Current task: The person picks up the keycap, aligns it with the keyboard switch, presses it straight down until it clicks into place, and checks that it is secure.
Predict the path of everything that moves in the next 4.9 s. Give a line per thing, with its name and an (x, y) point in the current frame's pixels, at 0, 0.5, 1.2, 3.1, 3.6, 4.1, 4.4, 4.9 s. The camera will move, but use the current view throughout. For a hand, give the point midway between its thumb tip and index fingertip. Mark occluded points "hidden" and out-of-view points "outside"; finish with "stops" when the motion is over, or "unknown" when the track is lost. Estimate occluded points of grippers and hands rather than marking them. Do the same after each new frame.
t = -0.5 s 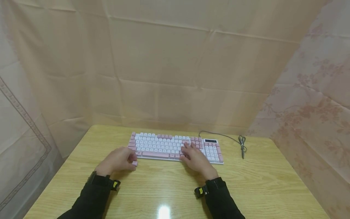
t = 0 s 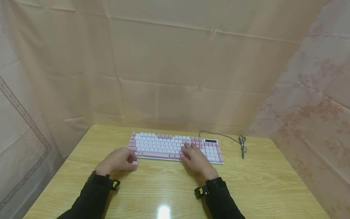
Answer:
small pink keycap: (135, 163) (135, 162) (132, 151) stops
left hand: (137, 166) (136, 165) (134, 153) stops

